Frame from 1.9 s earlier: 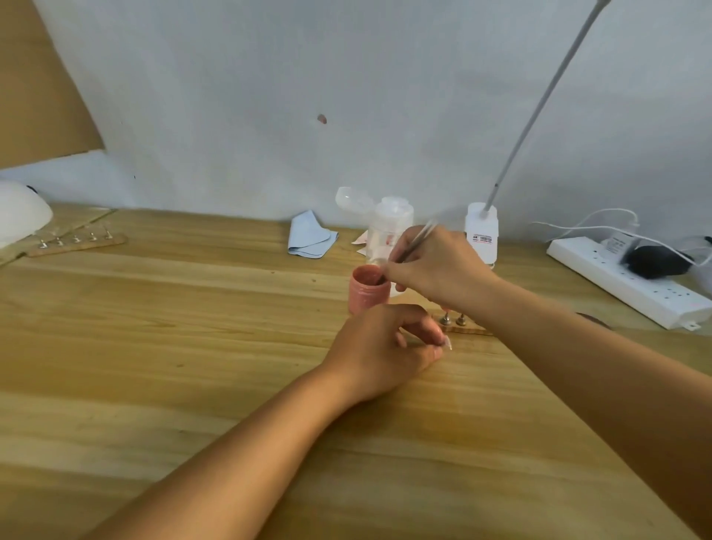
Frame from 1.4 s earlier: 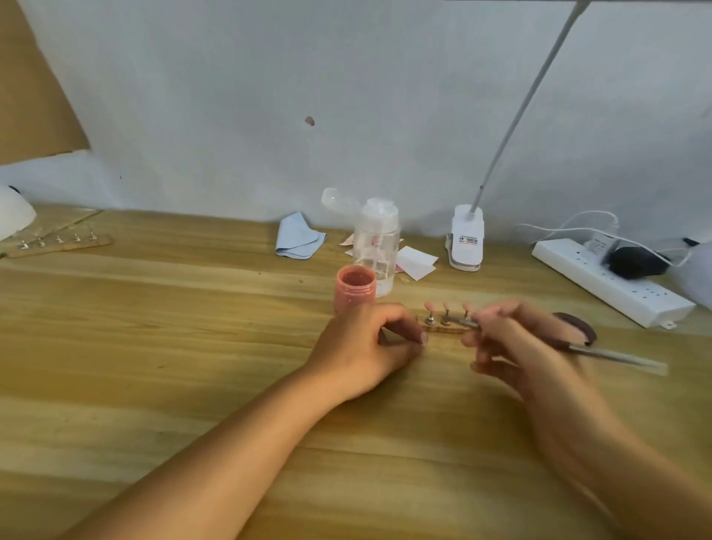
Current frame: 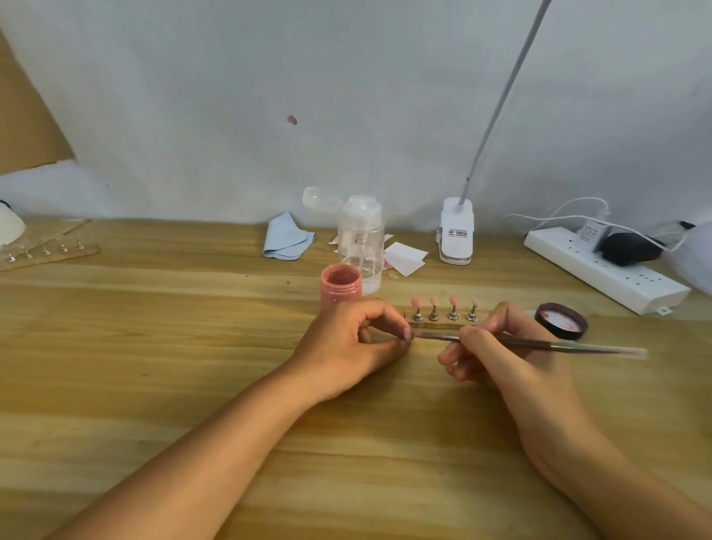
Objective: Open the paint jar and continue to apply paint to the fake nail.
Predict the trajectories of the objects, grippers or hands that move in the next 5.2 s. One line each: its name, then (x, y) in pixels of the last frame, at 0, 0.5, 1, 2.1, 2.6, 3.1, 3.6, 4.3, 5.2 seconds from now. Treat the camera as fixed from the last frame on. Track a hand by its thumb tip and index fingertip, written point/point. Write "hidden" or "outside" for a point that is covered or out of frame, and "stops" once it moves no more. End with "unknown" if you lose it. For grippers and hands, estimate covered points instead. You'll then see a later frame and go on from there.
thin nail brush: (530, 344) (524, 344) (528, 357) (524, 367) (524, 367) (527, 371) (523, 370) (448, 266) (522, 346)
right hand: (459, 331)/(473, 342) (457, 326)/(471, 342) (453, 342)/(460, 341) (444, 340)/(453, 341) (445, 346)/(455, 349) (449, 347)/(456, 348) (448, 349)/(454, 349) (412, 266)/(411, 262) (464, 327)/(470, 333)

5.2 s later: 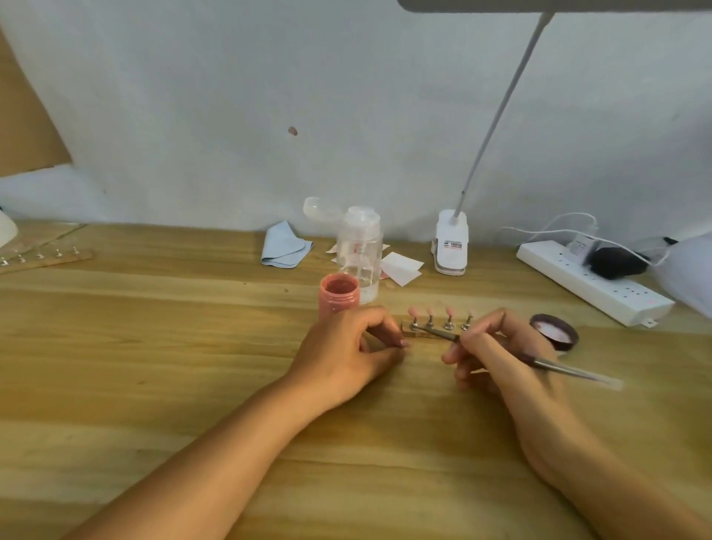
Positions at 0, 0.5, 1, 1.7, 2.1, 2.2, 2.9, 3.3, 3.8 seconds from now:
thin nail brush: (517, 356) (511, 365) (509, 369) (512, 373) (513, 369) (513, 369) (515, 371) (509, 371) (528, 370)
right hand: (461, 337)/(467, 343) (452, 351)/(461, 356) (447, 355)/(456, 356) (444, 358)/(451, 358) (452, 354)/(460, 352) (452, 353)/(459, 353) (452, 355)/(461, 357) (450, 354)/(458, 359) (463, 348)/(469, 354)

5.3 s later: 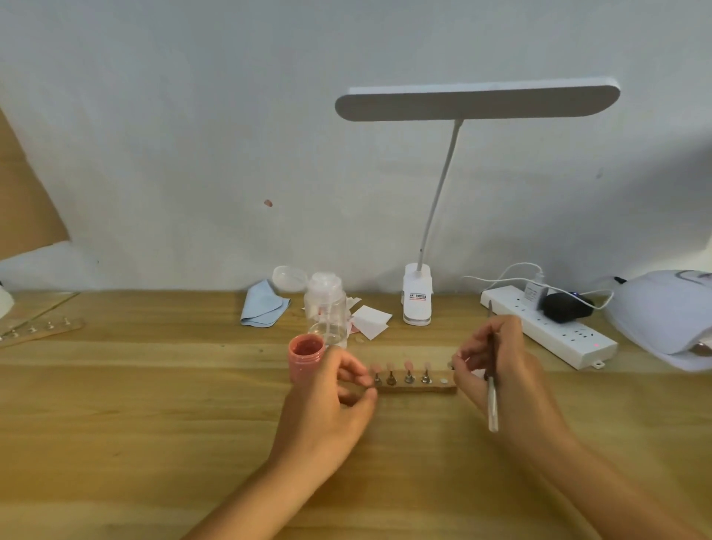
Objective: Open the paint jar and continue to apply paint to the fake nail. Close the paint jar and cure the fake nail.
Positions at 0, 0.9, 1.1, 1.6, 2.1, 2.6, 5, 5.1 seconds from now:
thin nail brush: (491, 384) (537, 371) (535, 381) (423, 343) (330, 356) (363, 372) hidden hidden
pink paint jar: (306, 357) (306, 357) (306, 358) (319, 357) (315, 373) (334, 379) (293, 371) (293, 371)
black jar lid: hidden (507, 378) (509, 376) (405, 342) (344, 346) (356, 359) (290, 350) (290, 350)
wooden holder with pink fake nails: (413, 383) (407, 381) (407, 381) (407, 381) (407, 381) hidden outside outside
fake nail on metal stand: (453, 364) (444, 376) (444, 376) hidden hidden hidden hidden hidden
left hand: (375, 393)/(367, 376) (322, 369)/(265, 332) (322, 369)/(289, 346) (332, 380)/(304, 342) (343, 391)/(313, 358) (353, 395)/(324, 359) (476, 411)/(465, 364) (542, 425)/(527, 376)
right hand: (457, 365)/(473, 343) (488, 380)/(520, 355) (488, 383)/(523, 363) (390, 375)/(404, 322) (307, 367)/(317, 338) (300, 353)/(346, 346) outside outside

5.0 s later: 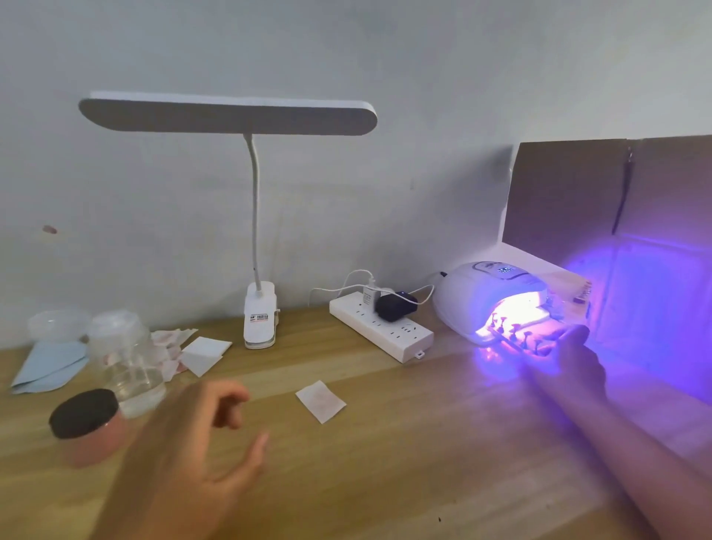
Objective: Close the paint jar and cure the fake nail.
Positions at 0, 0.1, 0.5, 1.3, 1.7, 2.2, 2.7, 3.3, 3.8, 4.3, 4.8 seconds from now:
wooden holder with pink fake nails: (516, 343) (511, 342) (513, 333) (513, 337) (514, 339) (519, 326) (524, 314) (520, 311) (517, 309) (520, 311) hidden
left hand: (267, 442)/(255, 393) (335, 436)/(319, 391) (441, 440)/(411, 395) (422, 413)/(400, 400) (421, 414)/(398, 399) (420, 414)/(400, 401) (420, 416)/(403, 394) (423, 409)/(403, 398) (423, 409)/(402, 412) (422, 407)/(401, 413) (416, 405)/(400, 391)
right hand: (505, 348)/(557, 349) (503, 345)/(550, 342) (523, 345)/(551, 336) (529, 351)/(554, 340) (511, 341)/(551, 336) unknown

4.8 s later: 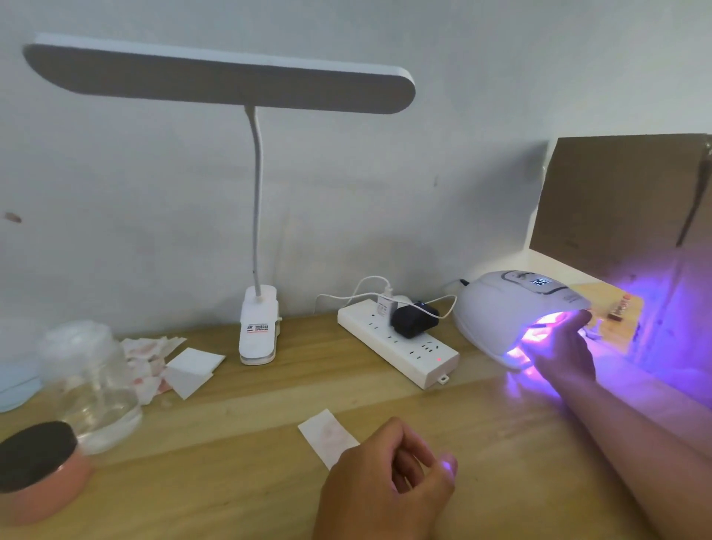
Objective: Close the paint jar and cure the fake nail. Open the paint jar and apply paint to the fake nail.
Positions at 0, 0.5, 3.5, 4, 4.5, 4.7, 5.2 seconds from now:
thin nail brush: hidden hidden hidden hidden hidden outside (225, 511)

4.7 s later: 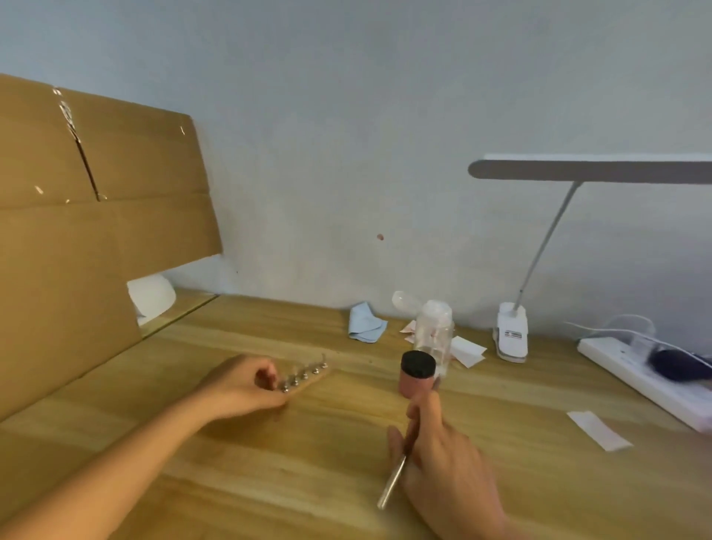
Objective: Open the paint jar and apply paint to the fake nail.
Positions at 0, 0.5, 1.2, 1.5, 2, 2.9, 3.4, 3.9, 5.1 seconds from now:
thin nail brush: (409, 445) (547, 436) (583, 443) (556, 453) (562, 455) (556, 446) (581, 429) (556, 416) (566, 390)
pink paint jar: (415, 379) (415, 379) (415, 379) (415, 379) (415, 379) (415, 379) (419, 383) (501, 412) (469, 396)
black jar lid: (418, 363) (418, 363) (418, 363) (418, 363) (418, 363) (418, 363) (422, 368) (527, 397) (586, 410)
wooden holder with clear fake nails: (304, 380) (474, 439) (528, 436) (520, 434) (511, 442) (511, 434) stops
left hand: (287, 400)/(277, 392) (435, 444)/(432, 428) (513, 479)/(512, 455) (468, 436)/(464, 418) (474, 437)/(461, 430) (479, 426)/(467, 426) (438, 400)/(410, 363) (518, 440)/(504, 388) (486, 421)/(465, 371)
right hand: (384, 426)/(406, 416) (531, 455)/(536, 421) (545, 426)/(553, 423) (504, 471)/(536, 431) (526, 463)/(539, 425) (526, 451)/(540, 420) (542, 416)/(566, 401) (513, 407)/(518, 387) (519, 383)/(537, 397)

